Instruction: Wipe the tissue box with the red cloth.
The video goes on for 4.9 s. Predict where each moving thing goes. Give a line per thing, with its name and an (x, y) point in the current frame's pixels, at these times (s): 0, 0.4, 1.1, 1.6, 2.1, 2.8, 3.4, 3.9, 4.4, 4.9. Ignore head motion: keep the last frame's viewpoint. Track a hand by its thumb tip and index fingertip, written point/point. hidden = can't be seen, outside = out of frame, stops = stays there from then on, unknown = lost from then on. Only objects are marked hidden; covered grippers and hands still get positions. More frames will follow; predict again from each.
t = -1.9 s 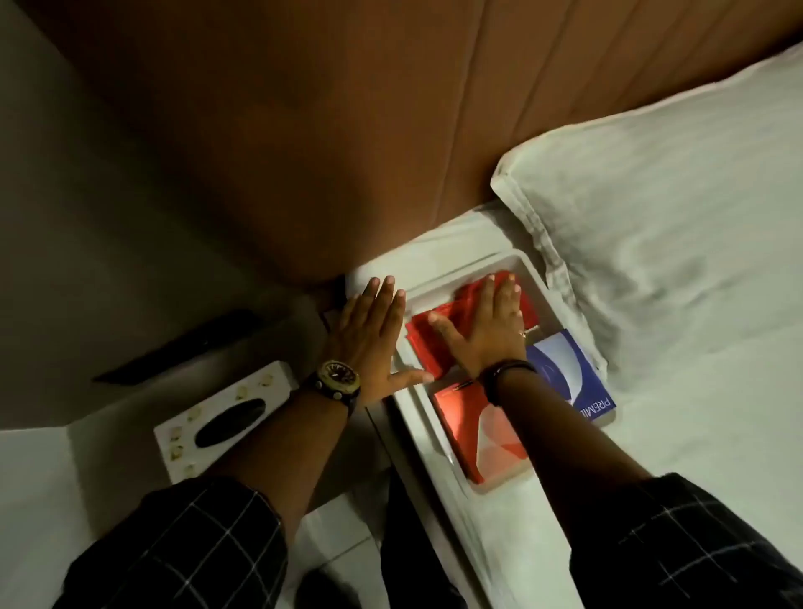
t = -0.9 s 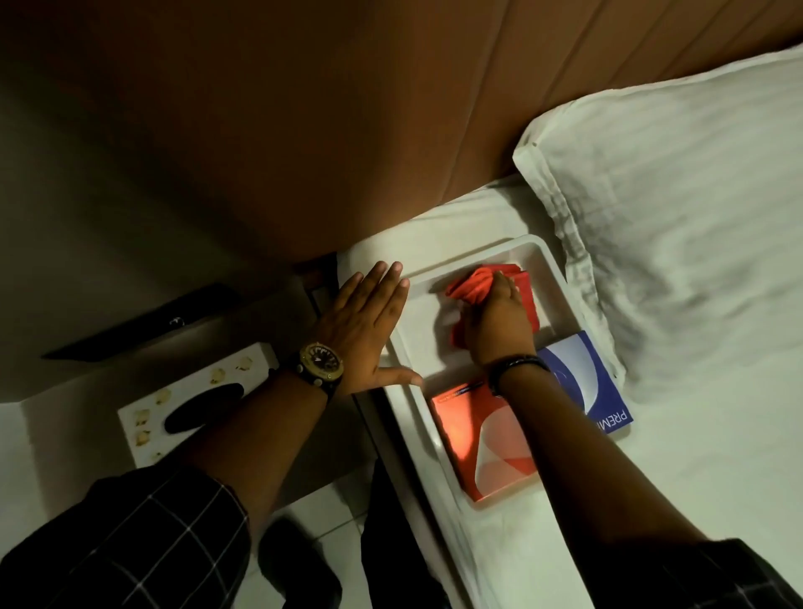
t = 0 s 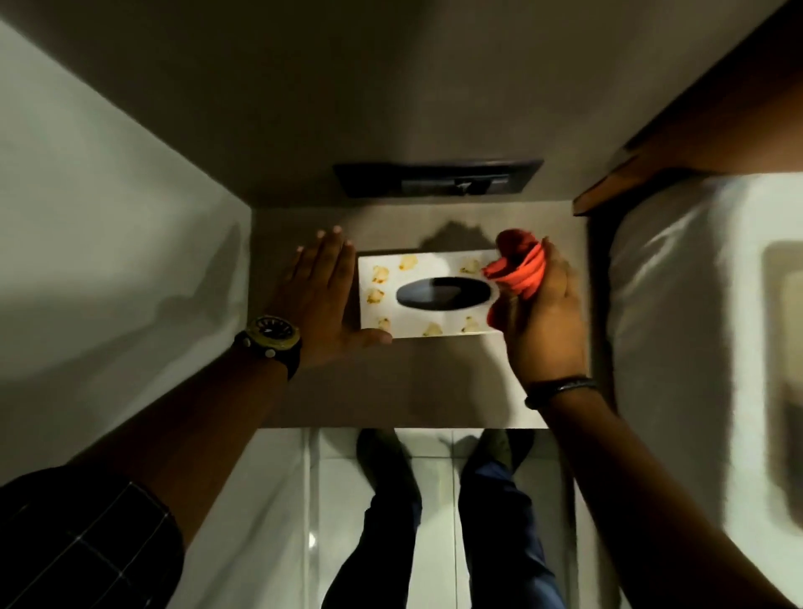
red cloth: (516, 270) (481, 297) (468, 293) (482, 275) (497, 291) (491, 282) (494, 286) (499, 293) (429, 305) (427, 298)
left hand: (389, 334)/(344, 240) (394, 350)/(378, 247) (399, 343)/(380, 244) (401, 344)/(382, 244) (399, 343)/(380, 242) (402, 343)/(382, 245) (402, 345)/(381, 245) (403, 345)/(382, 245) (401, 346)/(380, 249) (462, 322)/(452, 271)
right hand: (510, 285)/(540, 241) (440, 343)/(481, 296) (439, 288)/(462, 253) (459, 259)/(505, 243) (475, 279)/(522, 256) (461, 267)/(499, 237) (470, 268)/(514, 244) (479, 291)/(511, 259) (463, 279)/(483, 240) (478, 284)/(492, 248)

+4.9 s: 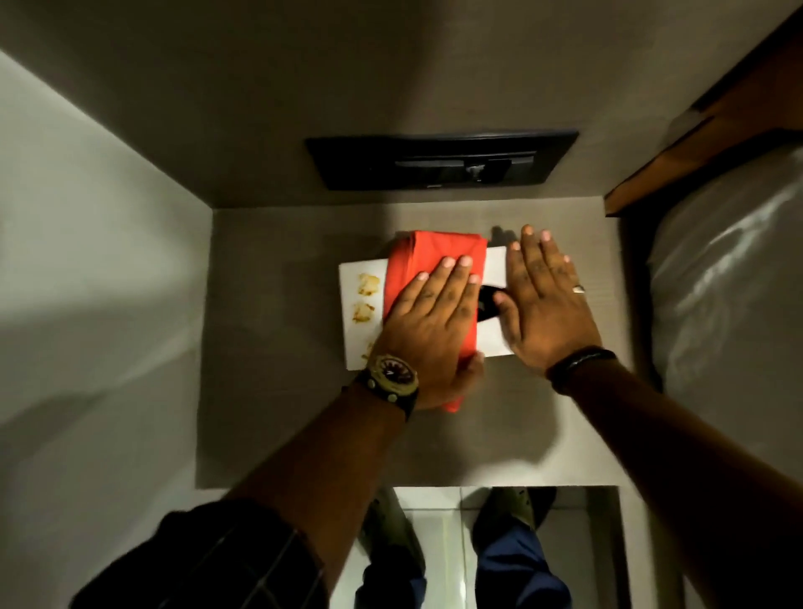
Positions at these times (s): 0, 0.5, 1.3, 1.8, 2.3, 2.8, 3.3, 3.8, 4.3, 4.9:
red cloth: (434, 311) (365, 292) (365, 274) (354, 298) (409, 285) (346, 284) (392, 292) (383, 293) (421, 303) (511, 299)
left hand: (483, 343)/(466, 275) (405, 283)/(366, 231) (421, 270)/(377, 215) (402, 321)/(374, 262) (481, 299)/(460, 234) (392, 299)/(342, 245) (456, 343)/(435, 279) (469, 320)/(433, 252) (416, 341)/(376, 238) (420, 361)/(376, 242)
right hand: (500, 292)/(516, 247) (500, 289)/(521, 243) (500, 289)/(523, 242) (499, 287)/(520, 242) (501, 288)/(522, 244) (502, 287)/(522, 240) (502, 287)/(523, 243) (503, 288)/(523, 243) (443, 268)/(460, 223) (486, 294)/(520, 247)

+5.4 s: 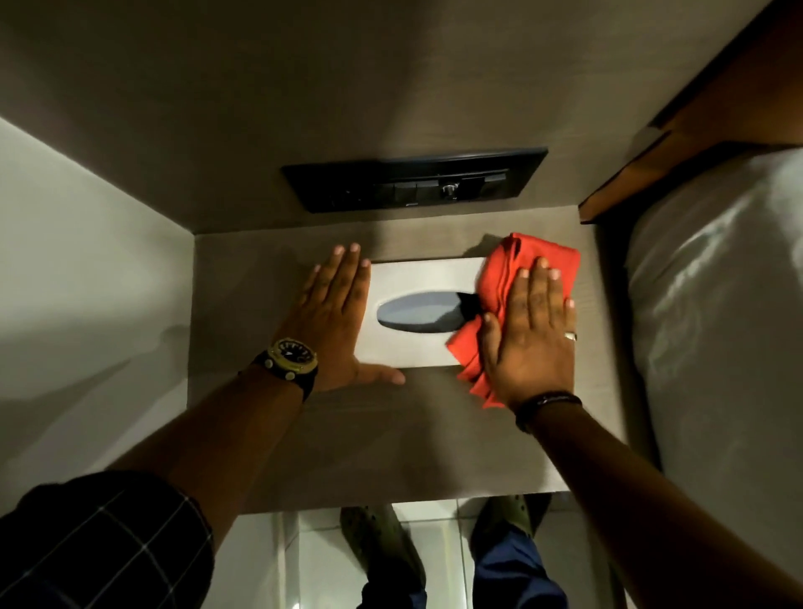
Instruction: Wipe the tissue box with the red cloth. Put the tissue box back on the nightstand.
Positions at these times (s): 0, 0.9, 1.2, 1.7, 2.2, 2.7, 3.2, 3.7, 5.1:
red cloth: (516, 314) outside outside outside outside outside stops
white tissue box cover: (438, 311) (438, 311) (438, 311) (438, 311) (438, 311) (438, 311) (437, 312) (437, 311) (445, 431)
left hand: (405, 374)/(360, 258) (717, 327)/(648, 174) outside outside outside (500, 300)/(456, 241) (343, 296)/(353, 325) (345, 294)/(347, 331) (322, 418)/(330, 425)
right hand: (491, 313)/(526, 271) outside outside outside outside (724, 214)/(704, 213) (533, 286)/(526, 326) (531, 285)/(524, 319) (567, 406)/(565, 417)

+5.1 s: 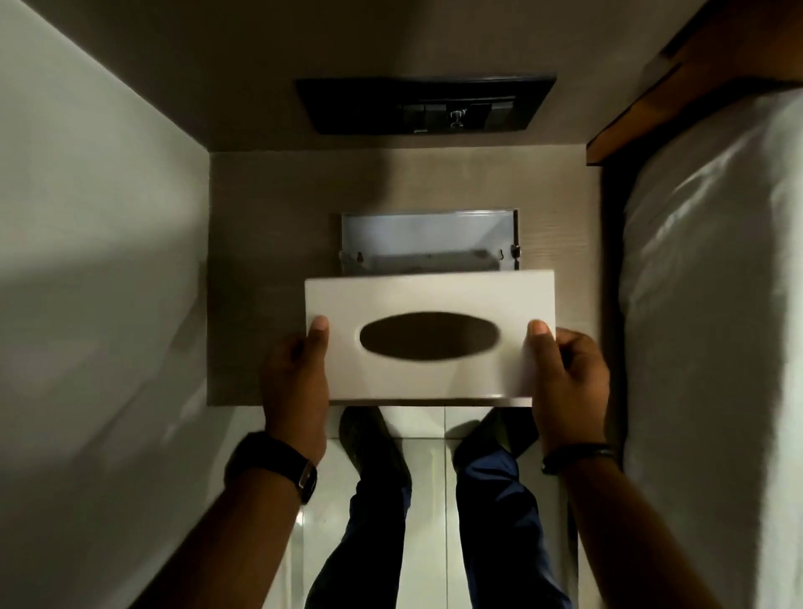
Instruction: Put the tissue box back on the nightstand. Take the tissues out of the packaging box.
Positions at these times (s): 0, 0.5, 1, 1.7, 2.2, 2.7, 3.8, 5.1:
white tissue box cover: (429, 337) (427, 353) (427, 309) (422, 316) stops
left hand: (324, 316)/(331, 326) (341, 332)/(342, 357) (339, 289)/(338, 310) (560, 361)/(537, 330) outside outside outside outside
right hand: (538, 323)/(537, 334) (516, 343)/(508, 359) (516, 305)/(507, 331) outside/(789, 310) outside outside outside outside

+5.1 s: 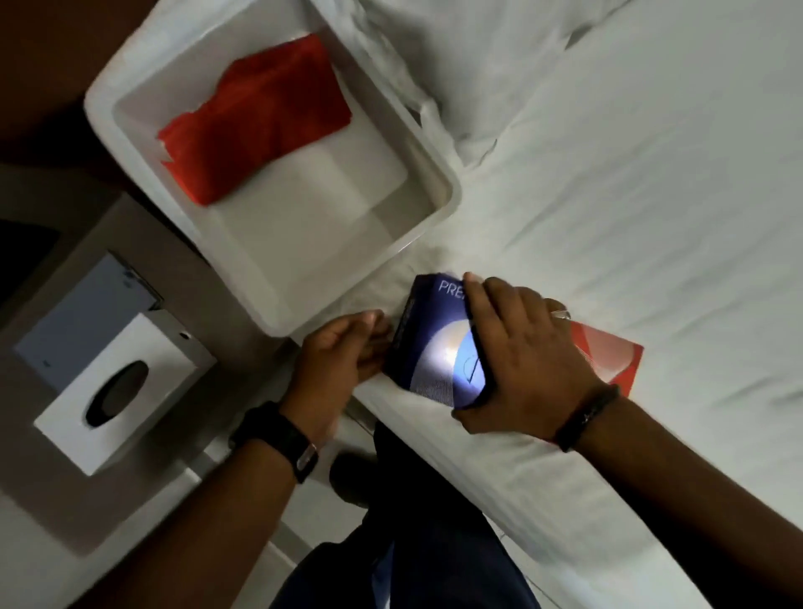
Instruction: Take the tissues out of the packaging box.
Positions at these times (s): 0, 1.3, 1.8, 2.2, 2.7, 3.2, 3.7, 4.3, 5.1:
red and blue Premier packaging box: (514, 358) (455, 385) (454, 385) (450, 386) (458, 399) (475, 387) (461, 364) (464, 338) (463, 342)
stack of white tissues: hidden hidden hidden hidden hidden hidden hidden (341, 363) (312, 376)
left hand: (374, 321)/(387, 318) (368, 378)/(357, 354) (356, 393)/(335, 361) (385, 359)/(389, 353) (425, 362)/(425, 373) (442, 380)/(440, 365) (391, 358)/(399, 356) (353, 347)/(361, 344) (291, 367)/(296, 343)
right hand: (465, 408)/(480, 281) (382, 412)/(376, 432) (475, 414)/(456, 449) (461, 420)/(446, 438) (445, 421)/(423, 432) (454, 427)/(451, 445) (423, 456)/(431, 309) (453, 401)/(434, 286) (447, 400)/(434, 291)

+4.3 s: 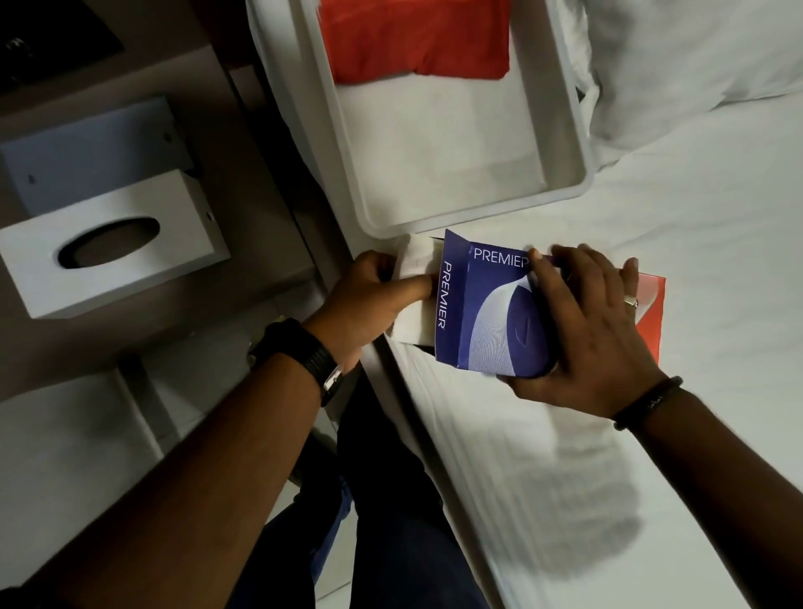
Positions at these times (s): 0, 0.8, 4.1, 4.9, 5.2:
red and blue Premier packaging box: (548, 314) (543, 318) hidden (285, 332) (285, 332)
stack of white tissues: (418, 291) (381, 293) hidden hidden (0, 299)
left hand: (446, 278)/(441, 283) (367, 274)/(377, 255) unknown

